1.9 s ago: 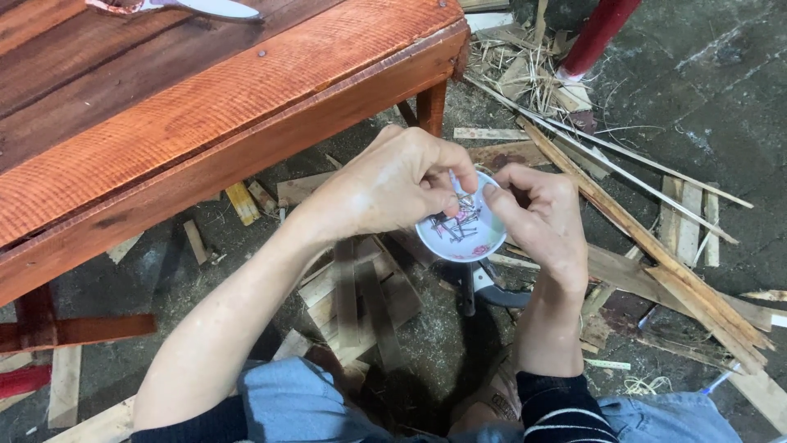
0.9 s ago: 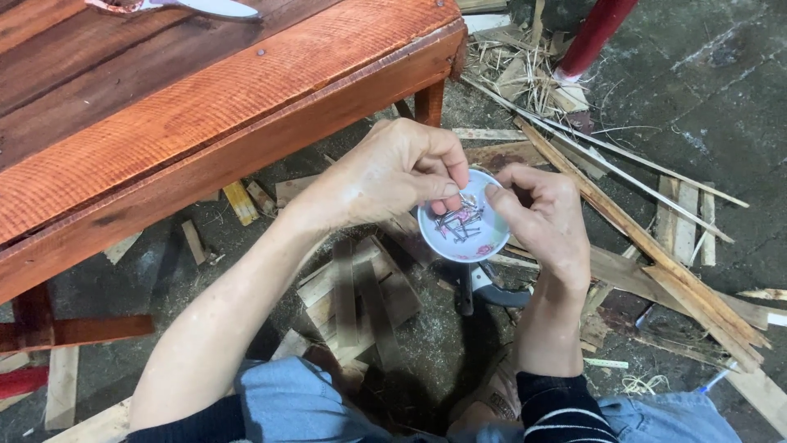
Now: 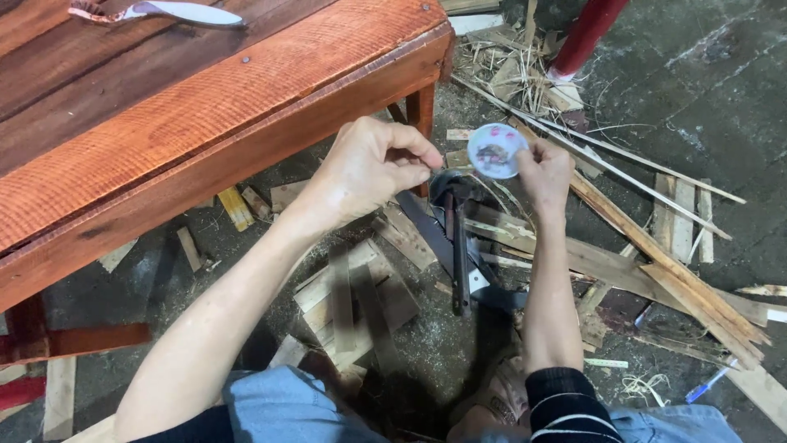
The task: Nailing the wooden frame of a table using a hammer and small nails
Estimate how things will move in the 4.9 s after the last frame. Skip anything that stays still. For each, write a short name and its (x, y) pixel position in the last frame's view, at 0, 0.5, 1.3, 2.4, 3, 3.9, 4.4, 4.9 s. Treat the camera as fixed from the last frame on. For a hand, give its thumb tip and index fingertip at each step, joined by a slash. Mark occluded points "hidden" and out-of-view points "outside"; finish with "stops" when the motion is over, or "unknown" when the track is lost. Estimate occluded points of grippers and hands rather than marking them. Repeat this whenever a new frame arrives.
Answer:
small white bowl of nails: (497, 150) (544, 187) (545, 197) stops
small metal nail: (443, 169) hidden hidden (445, 56) (454, 47) (419, 24) (419, 23) (432, 24)
left hand: (423, 174)/(440, 164) (403, 106)/(419, 95) (413, 41)/(424, 50) (433, 41)/(427, 56) outside outside outside (418, 126)/(398, 108)
right hand: (519, 159)/(512, 161) (552, 202)/(556, 207) (570, 205)/(568, 212) (441, 57)/(446, 56) (463, 58)/(460, 59) (430, 27)/(433, 30) (429, 25)/(437, 33) (440, 24)/(447, 30)

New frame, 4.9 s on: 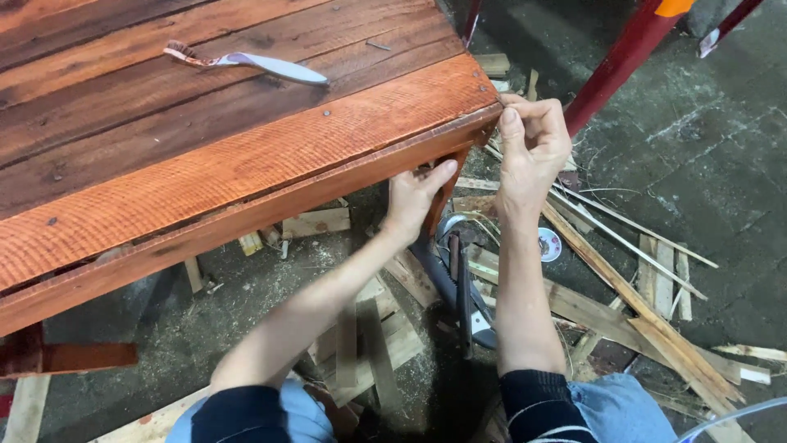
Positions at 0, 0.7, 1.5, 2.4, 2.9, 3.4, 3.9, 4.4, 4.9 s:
small metal nail: (499, 102) (501, 112) hidden (506, 133) (506, 131) (504, 131) (511, 131) hidden hidden
left hand: (454, 175)/(434, 157) (459, 154)/(452, 123) (454, 149)/(450, 129) (453, 147)/(453, 133) (454, 151)/(449, 138) (454, 153)/(451, 152) (495, 126)/(503, 121) (507, 119)/(499, 120) (491, 112)/(493, 119)
right hand: (508, 103)/(510, 108) (505, 111)/(505, 118) (514, 137)/(521, 148) (512, 141)/(513, 150) (512, 140)/(516, 153) (511, 138)/(514, 149) (516, 137)/(514, 146) (517, 136)/(509, 143) (457, 274)/(479, 272)

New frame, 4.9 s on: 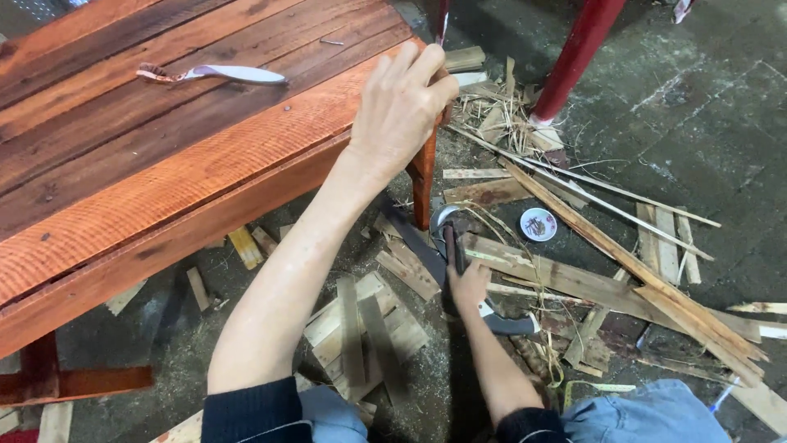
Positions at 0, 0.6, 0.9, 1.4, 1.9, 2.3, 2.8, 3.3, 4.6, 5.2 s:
claw hammer with dark handle: (456, 261) (466, 238) (509, 219) (494, 191) (490, 183) (476, 166) (486, 180) (461, 159) (483, 190) (482, 186)
left hand: (437, 86)/(438, 92) (435, 85)/(436, 91) (437, 85)/(436, 90) (437, 83)/(439, 92) (437, 84)/(438, 92) (445, 87)/(436, 91) (429, 88)/(452, 66) (409, 118)/(440, 63) (428, 103)/(448, 92) (407, 112)/(451, 87)
right hand: (452, 262)/(474, 257) (453, 231)/(460, 236) (517, 201)/(508, 194) (490, 181)/(470, 188) (476, 163)/(461, 183) (463, 154)/(454, 172) (476, 169)/(457, 187) (449, 153)/(436, 170) (470, 179)/(460, 185) (464, 170)/(454, 183)

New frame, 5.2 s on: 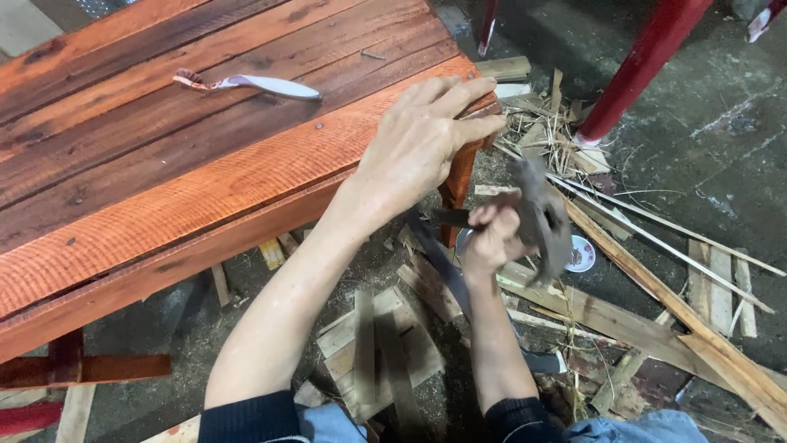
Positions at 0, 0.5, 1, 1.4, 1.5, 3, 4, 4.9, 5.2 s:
claw hammer with dark handle: (521, 221) (512, 209) (524, 205) (513, 200) (500, 188) (532, 220) (513, 196) (539, 238) (536, 228)
left hand: (446, 138)/(498, 114) (447, 132)/(505, 109) (452, 133)/(491, 83) (451, 133)/(489, 84) (451, 133)/(490, 84) (444, 132)/(498, 113) (455, 125)/(500, 114) (449, 135)/(489, 88) (447, 131)/(486, 88)
right hand: (503, 202)/(490, 214) (501, 193)/(483, 206) (515, 200)/(499, 202) (500, 187)/(494, 187) (489, 181)/(482, 186) (522, 204)/(499, 203) (500, 182)/(482, 205) (520, 225)/(515, 221) (519, 215)/(510, 213)

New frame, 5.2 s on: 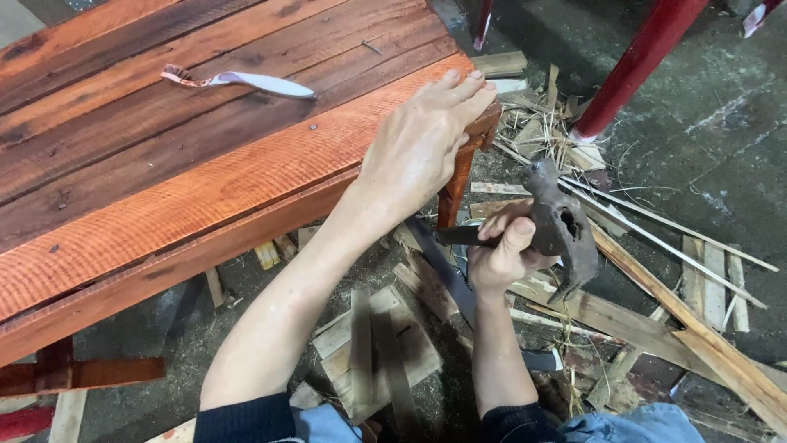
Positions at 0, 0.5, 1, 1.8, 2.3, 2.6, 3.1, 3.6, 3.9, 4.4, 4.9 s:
claw hammer with dark handle: (537, 231) (534, 228) (537, 237) (502, 190) (520, 191) (514, 179) (548, 240) (510, 177) (497, 253) (475, 266) (489, 293)
left hand: (447, 132)/(488, 88) (446, 130)/(488, 87) (443, 125)/(490, 87) (441, 128)/(487, 87) (455, 130)/(493, 89) (447, 123)/(493, 84) (445, 131)/(494, 90) (440, 127)/(495, 83) (459, 156)/(478, 128) (418, 174)/(425, 161) (426, 180)/(428, 165)
right hand: (520, 218)/(511, 216) (520, 220)/(511, 211) (521, 216)/(530, 201) (488, 193)/(486, 198) (514, 189)/(497, 195) (494, 171)/(482, 188) (525, 219)/(506, 210) (493, 164)/(493, 165) (478, 228)/(472, 245) (464, 260)/(476, 267) (472, 278)/(488, 275)

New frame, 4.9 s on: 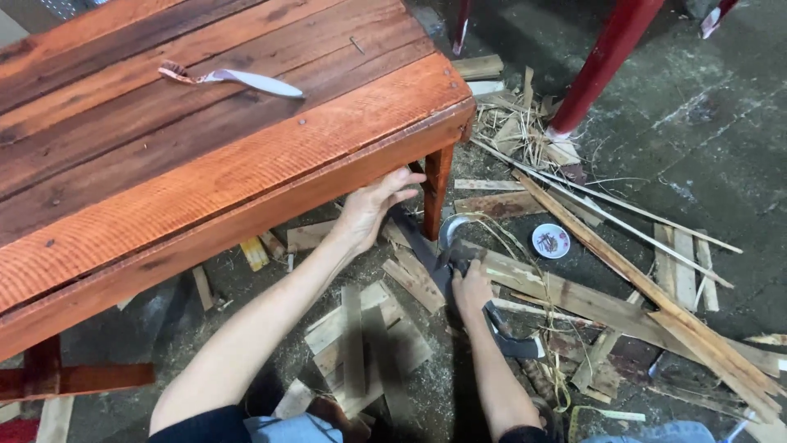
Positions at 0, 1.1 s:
claw hammer with dark handle: (473, 285) (450, 314)
left hand: (407, 175)/(409, 162) (423, 156)/(435, 171)
right hand: (457, 272)/(472, 269) (474, 103)/(463, 93)

